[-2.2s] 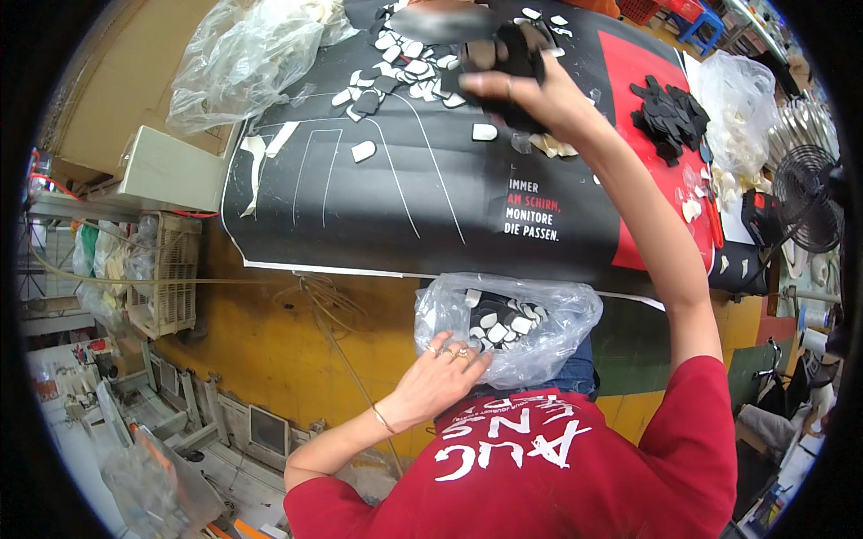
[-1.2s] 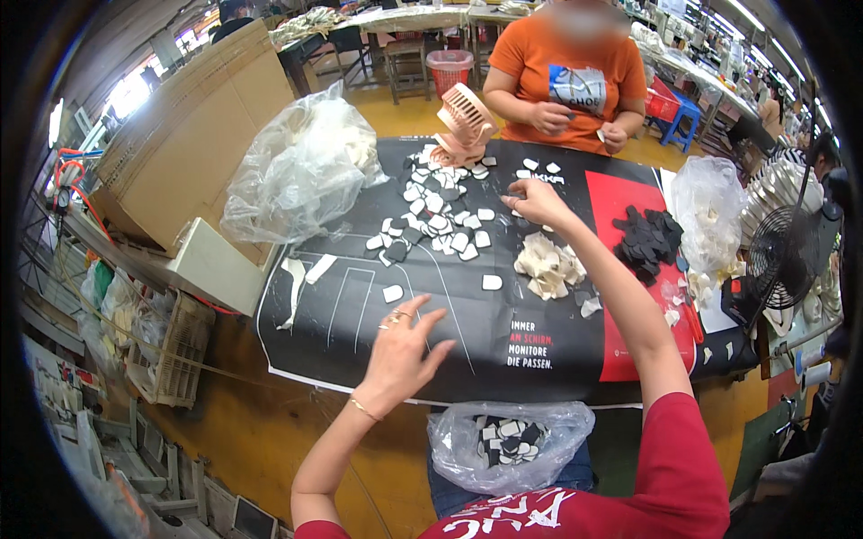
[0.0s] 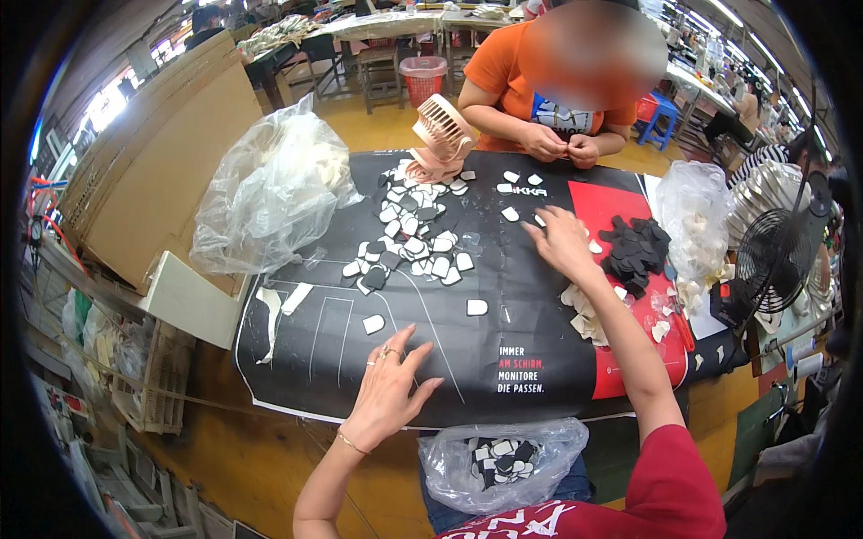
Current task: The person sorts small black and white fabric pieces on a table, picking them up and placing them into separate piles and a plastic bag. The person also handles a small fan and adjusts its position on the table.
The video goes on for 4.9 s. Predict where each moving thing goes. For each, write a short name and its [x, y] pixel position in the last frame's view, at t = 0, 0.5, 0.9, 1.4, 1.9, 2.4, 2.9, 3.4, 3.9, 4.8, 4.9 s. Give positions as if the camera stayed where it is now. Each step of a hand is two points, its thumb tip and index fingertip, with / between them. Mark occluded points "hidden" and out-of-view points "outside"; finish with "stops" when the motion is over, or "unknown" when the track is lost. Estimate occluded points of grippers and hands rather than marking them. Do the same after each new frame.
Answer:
small pink desk fan: [440, 137] [440, 137] [440, 137] [440, 137] [440, 135] [466, 130] [447, 133] [444, 139] stops
left hand: [437, 383]/[428, 345] [425, 384]/[414, 348] [402, 325]/[393, 294] [413, 175]/[402, 164] [398, 190]/[387, 191] [413, 169]/[407, 155] [433, 198]/[430, 190] [411, 189]/[400, 181] [402, 198]/[395, 192] [442, 255]/[427, 242] [443, 257]/[431, 243]
right hand: [526, 231]/[539, 212] [461, 229]/[460, 220] [475, 184]/[486, 173] [444, 199]/[452, 190] [437, 152]/[497, 126] [476, 128]/[494, 125] [439, 135]/[469, 128] [434, 143]/[469, 128] [433, 262]/[467, 186] [463, 189]/[477, 174] [469, 188]/[483, 174]

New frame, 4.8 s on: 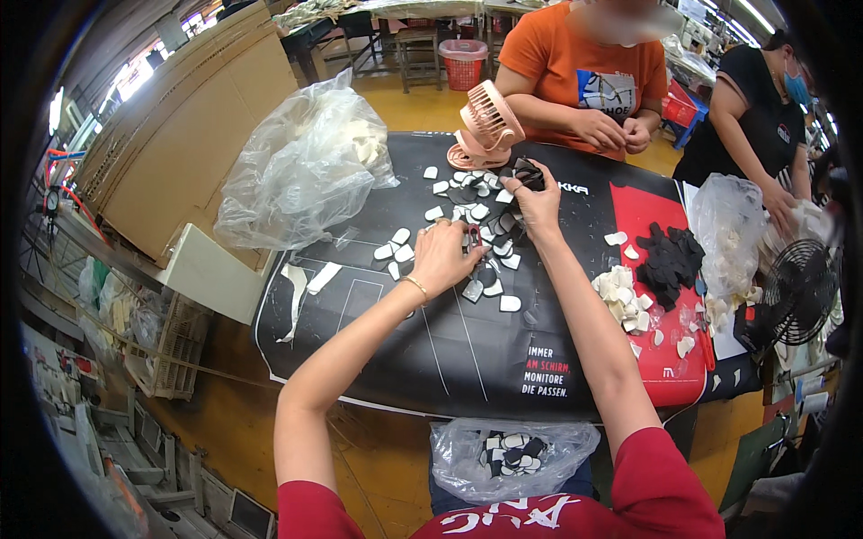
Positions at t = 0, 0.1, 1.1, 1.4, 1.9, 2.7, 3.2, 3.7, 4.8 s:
red thread snips: [472, 239] [474, 238] [403, 181] stops
handful of black and white fabric pieces: [526, 177] [532, 176] [517, 433] [504, 453] hidden hidden hidden hidden hidden
left hand: [477, 245]/[463, 230] [478, 247]/[467, 231] [446, 404]/[442, 390] [399, 355]/[395, 338] [407, 307]/[397, 299] [396, 255]/[388, 254] [429, 255]/[419, 232] [452, 268]/[417, 224] [434, 229]/[407, 204]
right hand: [504, 178]/[519, 164] [511, 178]/[525, 165] [515, 444]/[505, 416] [500, 485]/[493, 444] [495, 457]/[497, 444] [444, 269]/[458, 260] [521, 215]/[530, 194] [468, 177]/[471, 170] [486, 292]/[481, 200]

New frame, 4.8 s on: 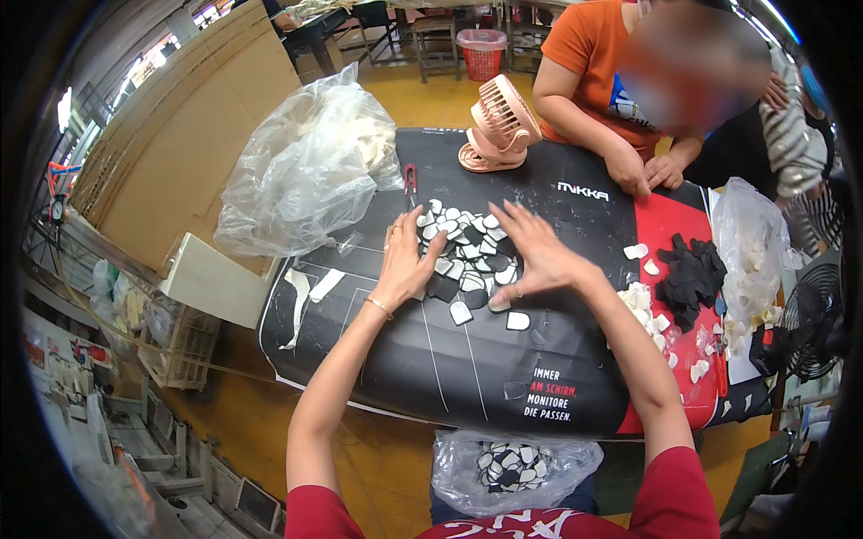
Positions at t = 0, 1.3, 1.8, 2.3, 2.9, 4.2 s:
handful of black and white fabric pieces: [469, 251] [531, 270] [498, 474] hidden hidden hidden
handful of black and white fabric pieces: hidden [466, 255] [466, 255] [466, 255] [466, 255] [446, 245]
left hand: [443, 235]/[416, 206] [471, 515]/[475, 492] [475, 530]/[476, 514] [438, 324]/[427, 294] [459, 312]/[454, 308] [442, 305]/[437, 296]
right hand: [495, 305]/[494, 205] [513, 287]/[517, 259] [502, 506]/[470, 474] [545, 215]/[562, 192] [546, 251]/[532, 223] [465, 265]/[472, 211]

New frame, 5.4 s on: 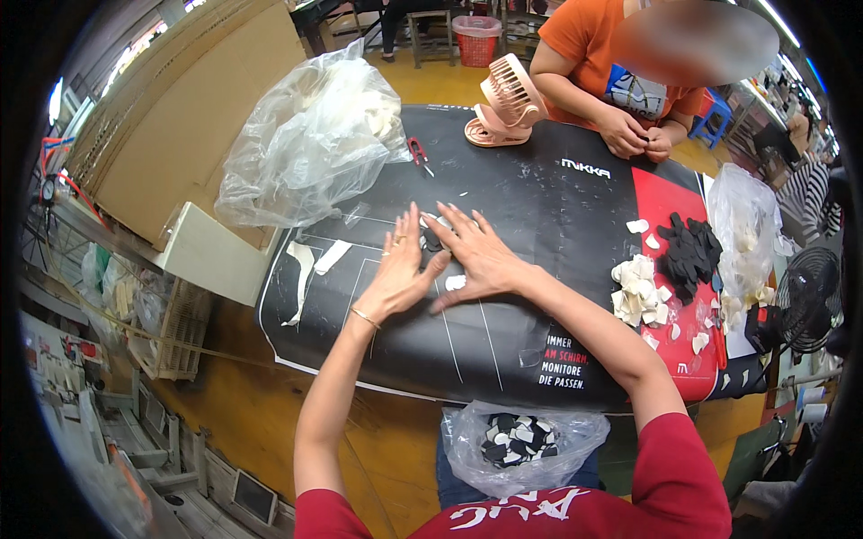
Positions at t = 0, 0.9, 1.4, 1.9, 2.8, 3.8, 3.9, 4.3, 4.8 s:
clear plastic bag of black and white pieces: [522, 446] [522, 446] [524, 454] [522, 447] [521, 447] [500, 466] [487, 482] outside [278, 201]
handful of black and white fabric pieces: [434, 240] [483, 225] [511, 455] hidden hidden hidden hidden hidden hidden
small white fabric piece: hidden hidden [474, 239] [474, 239] [514, 277] hidden hidden hidden hidden
left hand: [452, 257]/[408, 206] [432, 426]/[423, 405] [472, 453]/[452, 417] [467, 449]/[447, 416] [468, 448]/[456, 419] [459, 488]/[480, 461] [426, 506]/[453, 475] outside/[142, 514] [170, 240]/[183, 226]
right hand: [438, 308]/[426, 215] [466, 228]/[467, 218] [502, 468]/[498, 442] [486, 213]/[506, 195] [519, 284]/[508, 273] [559, 473]/[562, 453] [553, 478]/[551, 460] [373, 504]/[364, 469] [321, 159]/[315, 104]

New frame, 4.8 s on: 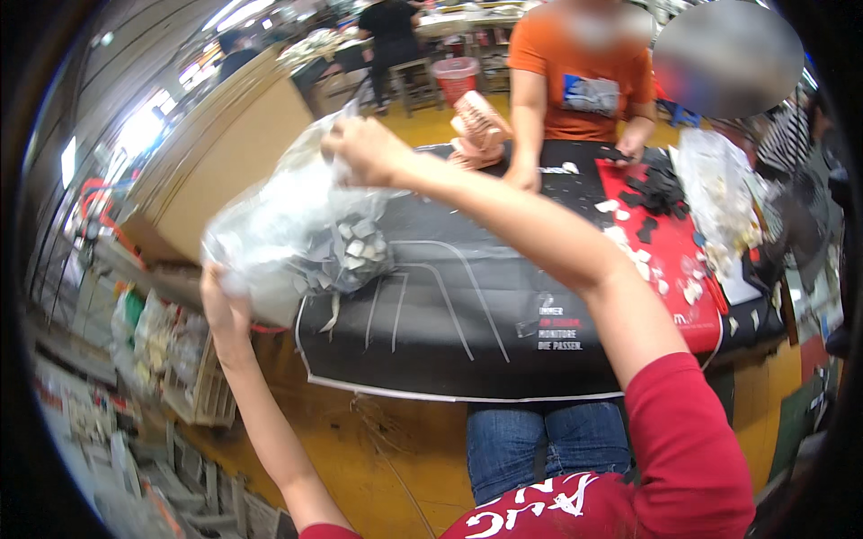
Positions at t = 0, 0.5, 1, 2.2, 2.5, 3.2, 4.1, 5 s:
clear plastic bag of black and white pieces: [307, 229] [329, 248] stops
pile of cream backing scraps: [628, 252] [614, 247] [665, 267] [698, 265] stops
bunch of black fabric pieces: [659, 189] [659, 189] [659, 189] [659, 189] [657, 189] [689, 176] [686, 189] [670, 221]
left hand: [219, 264]/[229, 255] [378, 330]/[336, 315] [528, 305]/[513, 269] [552, 318]/[548, 305] [558, 313]/[554, 311] [560, 305]/[555, 302] [651, 207]/[651, 188] [646, 230]/[635, 217]
right hand: [338, 193]/[327, 154] [571, 273]/[577, 251] [630, 287]/[630, 277] [664, 234]/[673, 208] [653, 209]/[651, 188] [696, 180]/[691, 179] [695, 187]/[688, 190] [679, 219]/[668, 207]

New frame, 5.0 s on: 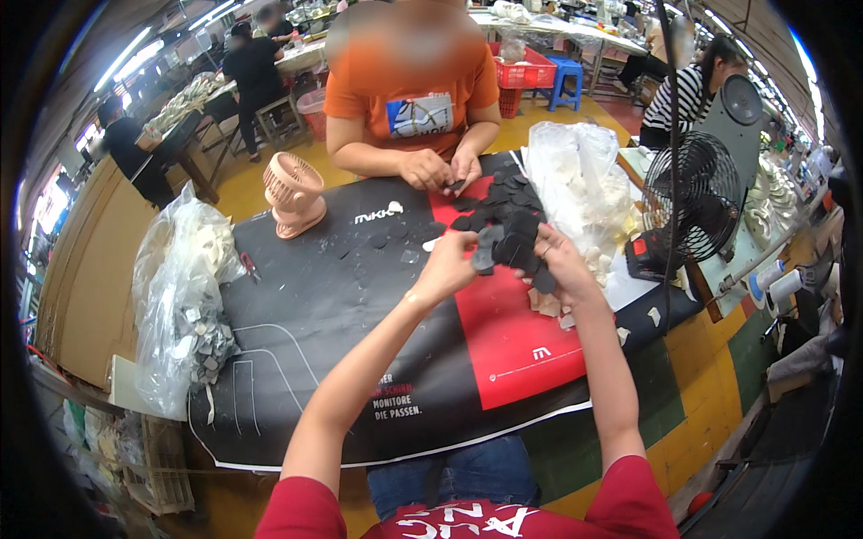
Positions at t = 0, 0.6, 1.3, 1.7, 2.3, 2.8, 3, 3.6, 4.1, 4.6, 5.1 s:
bunch of black fabric pieces: [511, 247] [356, 339] [318, 336] [272, 345] [341, 374] [325, 377] [324, 378] [327, 375] [312, 375] [319, 379] [325, 383]
small black fabric piece: hidden hidden [363, 340] [376, 323] [348, 337] [329, 341] [323, 340] [331, 328] stops
small black fabric piece: hidden hidden hidden hidden hidden hidden hidden hidden hidden [337, 355] [389, 291]
left hand: [489, 258]/[478, 242] [351, 331]/[356, 324] [317, 330]/[321, 322] [272, 339]/[273, 331] [341, 359]/[354, 351] [331, 357]/[339, 347] [329, 358]/[339, 347] [332, 360]/[336, 358] [314, 363]/[312, 354] [333, 367]/[324, 353] [335, 381]/[327, 364]
right hand: [524, 240]/[509, 228] [374, 320]/[378, 304] [365, 345]/[370, 340] [380, 326]/[382, 320] [353, 340]/[352, 334] [331, 336]/[331, 328] [327, 337]/[326, 330] [346, 336]/[350, 320] [336, 348]/[341, 338] [345, 358]/[345, 351] [400, 303]/[396, 294]

